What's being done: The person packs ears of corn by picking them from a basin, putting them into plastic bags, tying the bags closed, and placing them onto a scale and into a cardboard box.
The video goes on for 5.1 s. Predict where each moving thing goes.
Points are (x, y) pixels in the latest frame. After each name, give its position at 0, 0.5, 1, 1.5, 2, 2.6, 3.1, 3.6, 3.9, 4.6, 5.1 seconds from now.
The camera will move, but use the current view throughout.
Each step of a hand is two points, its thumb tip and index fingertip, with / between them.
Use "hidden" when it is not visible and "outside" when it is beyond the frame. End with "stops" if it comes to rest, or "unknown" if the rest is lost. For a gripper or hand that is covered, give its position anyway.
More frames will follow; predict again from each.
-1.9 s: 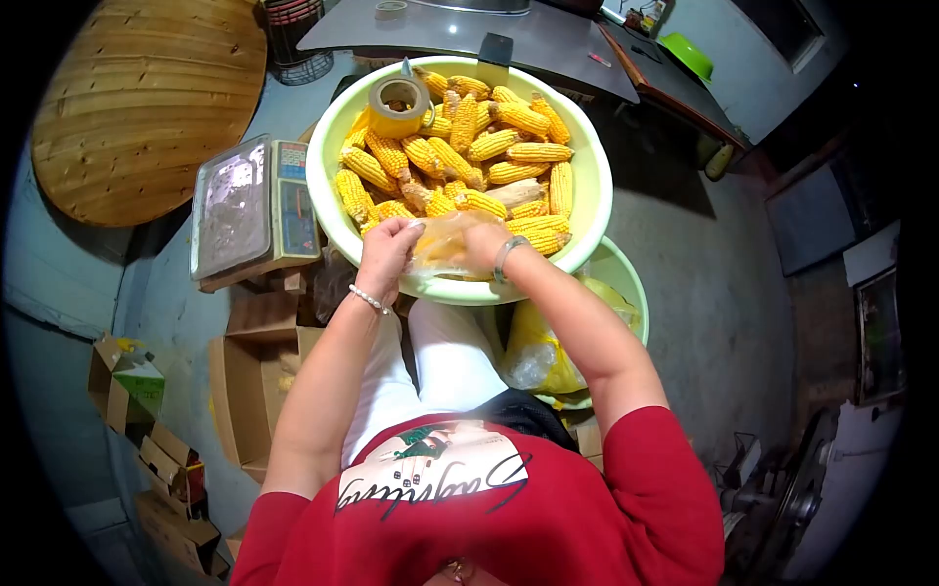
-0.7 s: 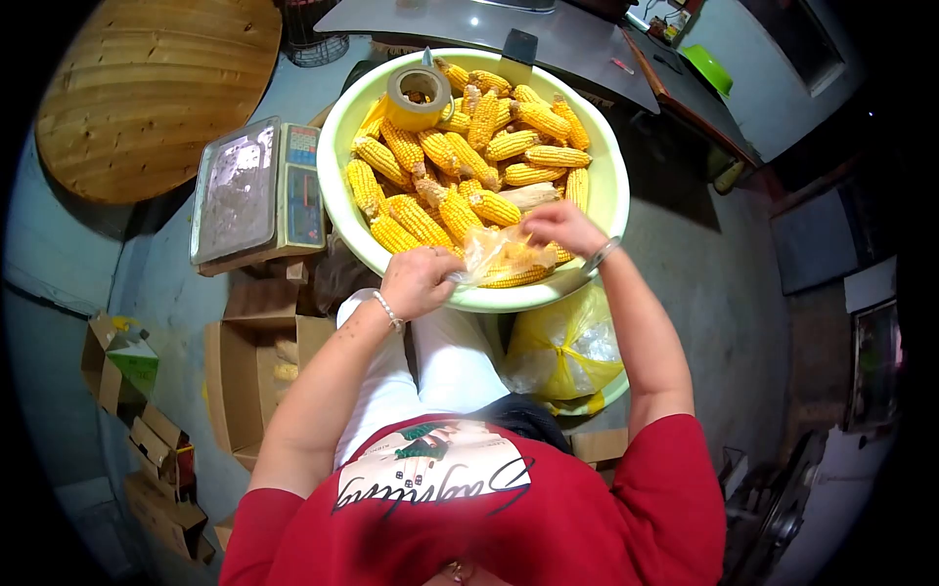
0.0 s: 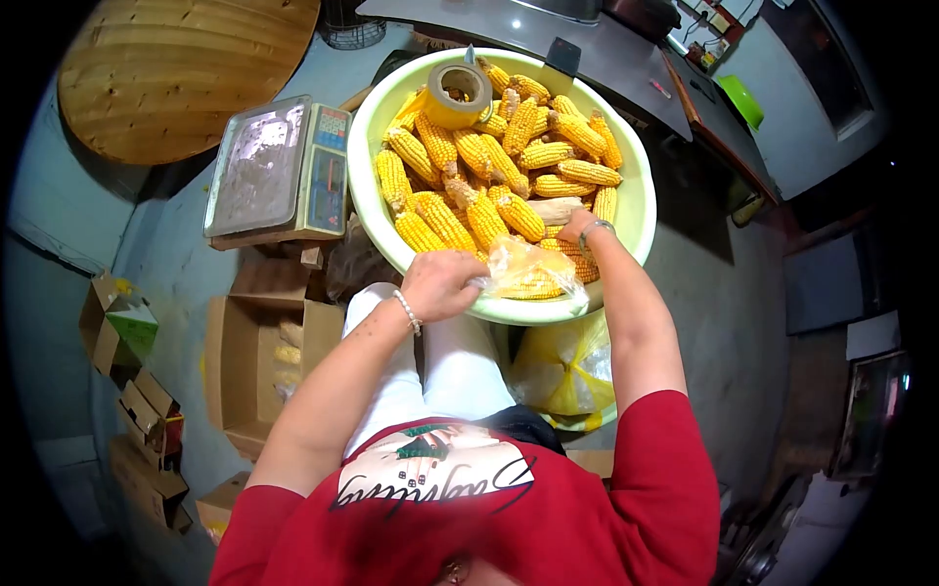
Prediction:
clear plastic bag: (528, 270) (529, 272) (528, 270) (495, 263) (492, 267) (431, 237) (422, 230) (391, 202) (376, 196) (370, 184) (374, 208)
plump ear of corn with brown stalk: (486, 223) (486, 223) (486, 223) (486, 223) (486, 223) (486, 223) (527, 217) (531, 207) stops
left hand: (474, 287)/(483, 278) (473, 285)/(484, 276) (467, 274)/(480, 261) (453, 239)/(442, 235) (439, 262)/(442, 253) (370, 222)/(370, 219) (362, 217)/(363, 221) (334, 192)/(337, 195) (322, 194)/(325, 198) (314, 190)/(317, 193) (318, 198)/(321, 203)
right hand: (560, 235)/(570, 227) (577, 229)/(586, 211) (580, 230)/(585, 210) (575, 229)/(565, 219) (521, 224)/(536, 199) (498, 213)/(508, 179) (524, 223)/(537, 219) (528, 211)/(521, 205) (470, 236)/(483, 231) (505, 252)/(508, 240) (457, 202)/(473, 190)

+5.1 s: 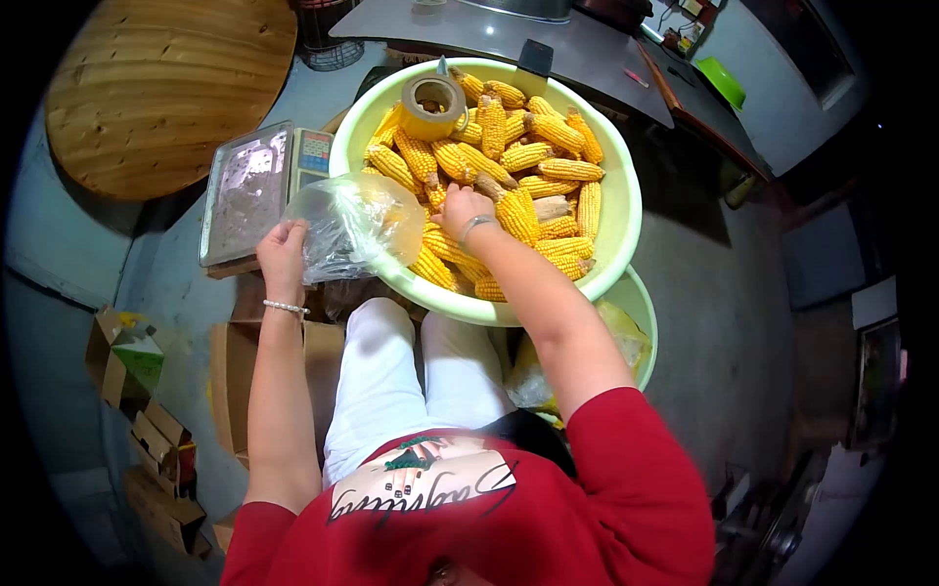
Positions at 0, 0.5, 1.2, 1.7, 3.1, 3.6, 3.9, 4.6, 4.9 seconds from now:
clear plastic bag: (357, 226) (355, 222) (397, 231) (443, 236) (459, 253) (476, 252) (450, 260) (434, 239) (427, 231)
yellow ear of corn: hidden hidden hidden hidden hidden (519, 160) (465, 227) (439, 248) (430, 238)
left hand: (302, 221)/(305, 225) (303, 220)/(306, 224) (348, 223)/(352, 226) (416, 263)/(413, 263) (431, 280)/(428, 276) (458, 252)/(460, 260) (449, 240)/(452, 257) (414, 222)/(413, 224) (411, 224)/(406, 217)
right hand: (440, 213)/(454, 199) (491, 227)/(497, 218) (464, 233)/(473, 228) (448, 196)/(465, 189) (480, 213)/(487, 206) (529, 192)/(506, 148) (479, 271)/(446, 215) (455, 273)/(430, 227) (444, 255)/(424, 217)

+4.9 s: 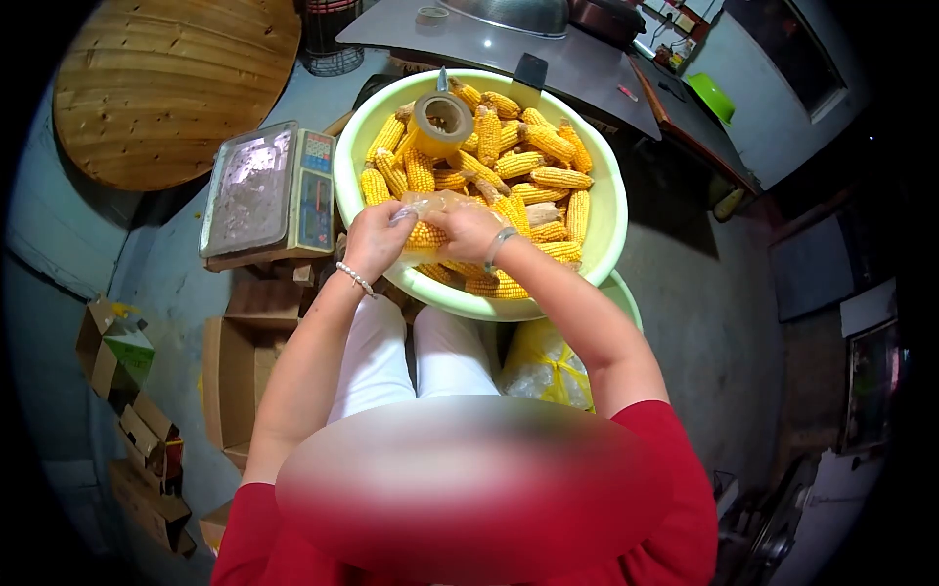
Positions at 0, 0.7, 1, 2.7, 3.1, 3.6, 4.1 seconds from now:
clear plastic bag: (425, 227) (412, 217) (422, 221) (445, 232) stops
short yellow ear of corn: hidden hidden hidden (548, 235) (536, 252) (530, 242) (540, 228)
left hand: (412, 219)/(407, 213) (380, 211)/(386, 214) (397, 206)/(401, 214) (409, 213)/(408, 229) stops
right hand: (441, 251)/(423, 215) (452, 243)/(449, 221) (466, 242)/(451, 219) (564, 245)/(558, 228) (558, 240)/(538, 233) (544, 248)/(539, 229) (544, 228)/(529, 219)

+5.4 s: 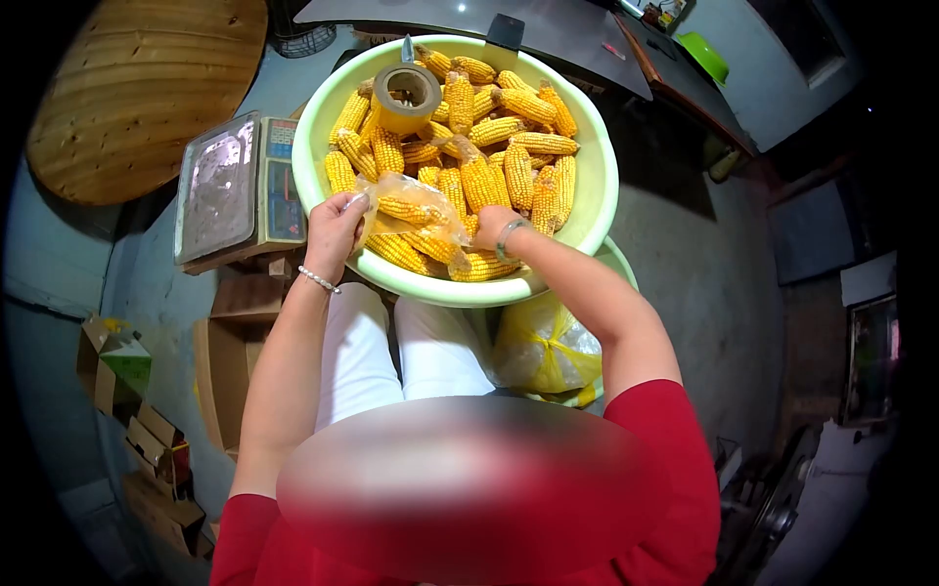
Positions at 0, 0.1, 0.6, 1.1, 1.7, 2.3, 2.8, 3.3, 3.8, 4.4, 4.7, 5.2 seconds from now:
clear plastic bag: (415, 212) (415, 212) (399, 213) (404, 220) (403, 204) (408, 196) (415, 196) (415, 194) (332, 177) (192, 226) (180, 207) (194, 203)
yellow ear of corn: (406, 211) (406, 211) (389, 218) (390, 221) (384, 217) (400, 212) (407, 212) (411, 209) (353, 214) (225, 253) (206, 224) (210, 215)
yellow ear of corn: hidden hidden (475, 204) (476, 192) (426, 196) (420, 178) (426, 179) (428, 184) (363, 188) (234, 225) (211, 203) (208, 192)
left hand: (366, 198)/(366, 211) (366, 199)/(367, 212) (365, 196)/(368, 210) (352, 187)/(364, 198) (366, 179)/(385, 175) (362, 184)/(380, 182) (375, 184)/(388, 188) (363, 173)/(375, 179) (247, 130)/(266, 128) (131, 188)/(144, 180) (129, 179)/(138, 174) (167, 206)/(171, 201)
right hand: (479, 244)/(488, 234) (472, 250)/(482, 235) (472, 197)/(475, 192) (479, 178)/(475, 172) (412, 173)/(414, 164) (427, 180)/(432, 162) (451, 185)/(451, 171) (486, 207)/(486, 208) (430, 178)/(436, 179) (291, 184)/(298, 179) (251, 184)/(256, 180) (251, 199)/(251, 192)

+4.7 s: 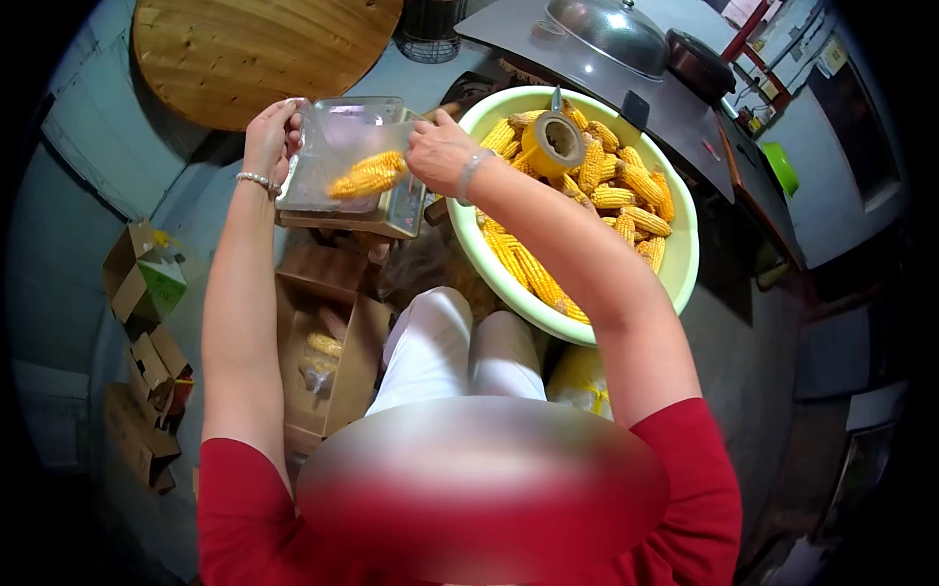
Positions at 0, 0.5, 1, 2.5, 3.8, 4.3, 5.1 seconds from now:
yellow ear of corn: (364, 183) (344, 175) (348, 184) stops
yellow ear of corn: (379, 166) (350, 152) (353, 165) stops
left hand: (292, 102)/(303, 102) (301, 149)/(305, 146) (306, 174)/(294, 163) (450, 318)/(453, 319) (446, 315)/(450, 317) (427, 291)/(431, 290) (344, 178)/(342, 174)
right hand: (426, 167)/(429, 165) (399, 180)/(398, 173) (453, 209)/(448, 205) (500, 305)/(499, 254) stops

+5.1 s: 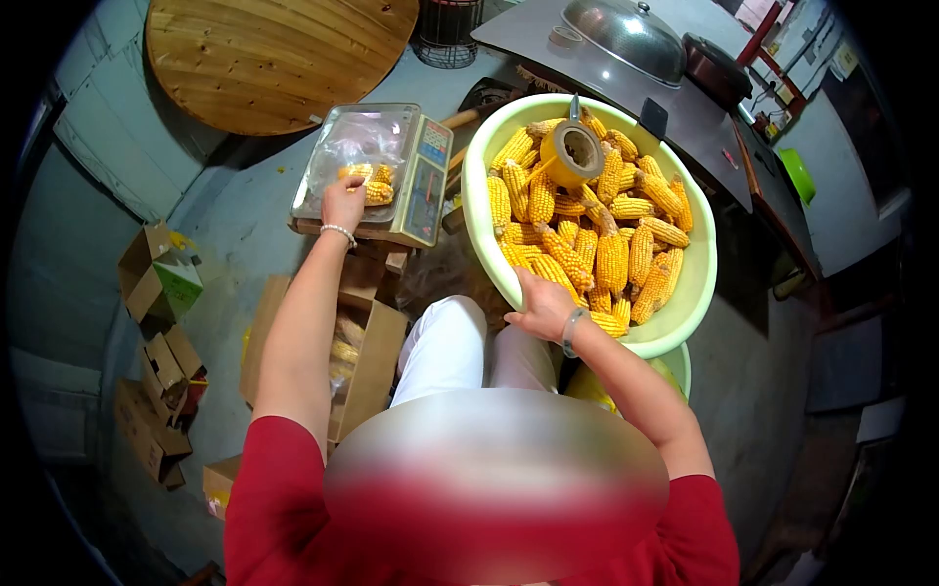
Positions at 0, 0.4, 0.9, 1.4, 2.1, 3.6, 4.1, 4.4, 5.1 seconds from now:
clear plastic bag: (362, 170) (366, 167) (374, 167) (363, 175) (350, 164) (613, 315) (618, 279) (601, 278) (609, 306)
yellow ear of corn: (370, 193) (370, 193) (376, 190) (363, 197) (352, 184) (629, 338) (647, 315) (627, 315) (603, 313)
yellow ear of corn: (373, 174) (373, 174) (385, 170) (373, 177) (366, 165) (646, 342) (672, 334) (653, 333) (636, 338)
left hand: (361, 186)/(360, 183) (380, 159)/(372, 152) (396, 149)/(386, 158) (363, 157)/(348, 160) (337, 103)/(330, 115) (629, 270)/(618, 277) (566, 208)/(557, 217) (549, 221)/(543, 229) (564, 249)/(566, 246)
right hand: (511, 317)/(516, 274) (511, 317)/(516, 270) (512, 316)/(517, 277) (512, 317)/(516, 270) (512, 316)/(518, 278) (593, 304)/(593, 289) (653, 248)/(638, 256) (630, 232)/(616, 243) (644, 282)/(639, 278)

